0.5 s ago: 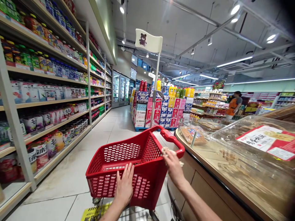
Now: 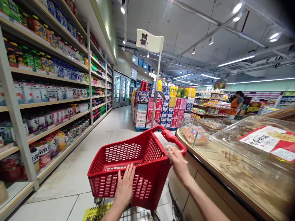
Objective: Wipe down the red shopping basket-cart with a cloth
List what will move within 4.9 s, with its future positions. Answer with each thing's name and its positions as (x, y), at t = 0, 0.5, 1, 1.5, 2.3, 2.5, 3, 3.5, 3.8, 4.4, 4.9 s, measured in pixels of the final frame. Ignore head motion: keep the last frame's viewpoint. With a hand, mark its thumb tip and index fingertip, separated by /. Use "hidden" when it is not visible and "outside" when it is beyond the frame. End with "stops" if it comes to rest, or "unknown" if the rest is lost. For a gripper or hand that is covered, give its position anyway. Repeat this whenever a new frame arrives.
red shopping basket-cart: (132, 163) (131, 164) (131, 165) (134, 162) (132, 164) (133, 164) (133, 165) (133, 166) (130, 165) (134, 164) (137, 168)
crumpled off-white cloth: (169, 149) (164, 156) (177, 148) (166, 153) (159, 159) (169, 156) (179, 156) (172, 164) (167, 168) (160, 166) (134, 187)
left hand: (125, 185)/(135, 167) (125, 185)/(135, 167) (125, 183)/(135, 167) (128, 183)/(135, 166) (130, 186)/(135, 168) (127, 189)/(133, 169) (129, 189)/(132, 170) (127, 189)/(132, 169) (127, 186)/(132, 169) (124, 189)/(130, 170) (112, 198)/(118, 176)
right hand: (168, 158)/(165, 152) (168, 158)/(164, 150) (173, 150)/(170, 145) (165, 155)/(163, 148) (160, 161)/(156, 155) (165, 160)/(161, 153) (176, 166)/(173, 159) unknown

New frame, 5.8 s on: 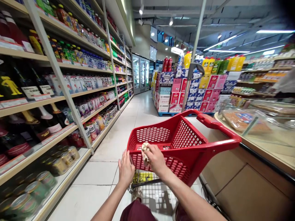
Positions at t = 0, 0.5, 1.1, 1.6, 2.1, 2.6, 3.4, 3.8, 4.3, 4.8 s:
red shopping basket-cart: (171, 147) (167, 145) (166, 148) (166, 148) (168, 148) (168, 147) (167, 150) (170, 153) (176, 157) (173, 160)
crumpled off-white cloth: (145, 153) (172, 149) (215, 144) (235, 142) (231, 143) (232, 144) (222, 144) (217, 152) (240, 157) (226, 160)
left hand: (130, 166)/(129, 152) (138, 159)/(142, 147) (163, 164)/(164, 149) (177, 168)/(178, 149) (181, 168)/(180, 149) (182, 168)/(181, 149) (183, 171)/(182, 151) (187, 177)/(185, 156) (190, 179)/(192, 162) (172, 167)/(172, 168)
right hand: (144, 158)/(142, 154) (172, 148)/(171, 148) (206, 144)/(204, 142) (224, 143)/(219, 140) (229, 144)/(224, 140) (225, 144)/(219, 138) (225, 145)/(219, 140) (223, 151)/(216, 145) (237, 157)/(229, 151) (223, 161)/(218, 156)

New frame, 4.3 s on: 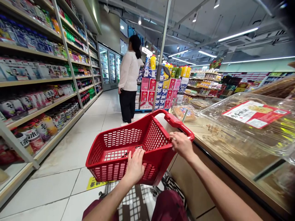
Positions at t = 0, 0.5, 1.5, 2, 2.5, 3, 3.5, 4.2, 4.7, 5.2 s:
red shopping basket-cart: (131, 150) (129, 154) (134, 149) (135, 148) (133, 154) (129, 160) (129, 156) (137, 161) (114, 171) (93, 185)
crumpled off-white cloth: (172, 141) (164, 144) (172, 141) (165, 145) (156, 155) (137, 166) (157, 156) (128, 169) (94, 195) outside
left hand: (141, 165)/(144, 151) (127, 160)/(128, 161) (134, 157)/(137, 158) (147, 155)/(148, 145) (148, 157)/(152, 151) (136, 167)/(138, 162) (150, 156)/(154, 151) (127, 168)/(128, 166) (90, 195)/(95, 187) outside
right hand: (170, 140)/(167, 137) (162, 145)/(160, 142) (168, 146)/(166, 140) (165, 146)/(164, 144) (161, 143)/(159, 134) (155, 155)/(157, 153) (168, 144)/(170, 150) (171, 150)/(175, 154) (156, 151)/(160, 154) (132, 155)/(137, 156)

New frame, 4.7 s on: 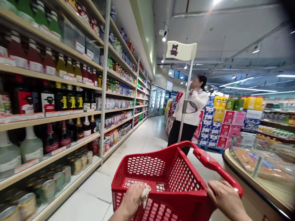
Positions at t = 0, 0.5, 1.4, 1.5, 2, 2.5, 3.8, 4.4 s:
red shopping basket-cart: (161, 184) (146, 185) (149, 181) (159, 183) (190, 193) (192, 200) (187, 200) (187, 197)
crumpled off-white cloth: (146, 195) (116, 204) (121, 192) (141, 191) (199, 213) (192, 212) outside outside
left hand: (143, 193)/(147, 189) (113, 206)/(117, 199) (120, 191)/(124, 186) (140, 189)/(144, 188) (197, 211)/(201, 208) (193, 211)/(197, 206) (180, 217)/(183, 202) (184, 215)/(189, 206)
right hand: (207, 186)/(213, 193) (179, 176)/(184, 180) (186, 179)/(191, 186) (197, 184)/(203, 193) outside outside outside/(221, 220) outside/(220, 216)

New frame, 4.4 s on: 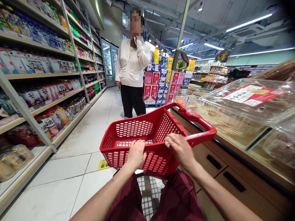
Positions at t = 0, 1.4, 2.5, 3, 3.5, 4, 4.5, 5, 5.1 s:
red shopping basket-cart: (146, 140) (147, 139) (143, 137) (143, 137) (142, 135) (141, 136) (140, 136) (142, 137) (142, 138)
crumpled off-white cloth: (168, 143) (171, 138) (154, 138) (169, 133) (174, 128) (163, 132) (183, 125) (182, 127) (177, 141)
left hand: (144, 152)/(147, 144) (143, 148)/(146, 142) (140, 147)/(141, 142) (140, 147)/(142, 141) (141, 145)/(144, 141) (141, 145)/(144, 140) (140, 145)/(143, 140) (128, 147)/(135, 140) (128, 147)/(135, 140)
right hand: (170, 144)/(165, 140) (176, 140)/(170, 136) (162, 140)/(156, 137) (171, 137)/(166, 133) (176, 134)/(171, 129) (173, 135)/(167, 131) (182, 132)/(177, 126) (185, 139)/(181, 132) (179, 148)/(174, 142)

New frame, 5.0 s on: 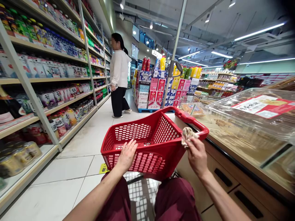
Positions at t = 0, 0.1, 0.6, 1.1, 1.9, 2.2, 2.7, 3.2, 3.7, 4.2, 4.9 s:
crumpled off-white cloth: (188, 136) (182, 151) (178, 157) (135, 148) (141, 150) (130, 151) (169, 140) (189, 145) (176, 160) (184, 141) (148, 141)
left hand: (131, 152)/(138, 146) (131, 152)/(138, 146) (128, 154)/(134, 146) (107, 162)/(106, 148) (104, 164)/(103, 150) (120, 160)/(122, 146) (140, 162)/(144, 148) (143, 162)/(147, 147) (142, 162)/(147, 147) (136, 164)/(141, 150) (132, 163)/(137, 148)
right hand: (190, 149)/(187, 141) (184, 158)/(179, 151) (179, 162)/(175, 155) (135, 158)/(132, 154) (140, 151)/(139, 147) (134, 152)/(130, 148) (170, 147)/(165, 140) (187, 156)/(185, 148) (178, 161)/(174, 156) (183, 153)/(181, 146) (153, 148)/(148, 143)

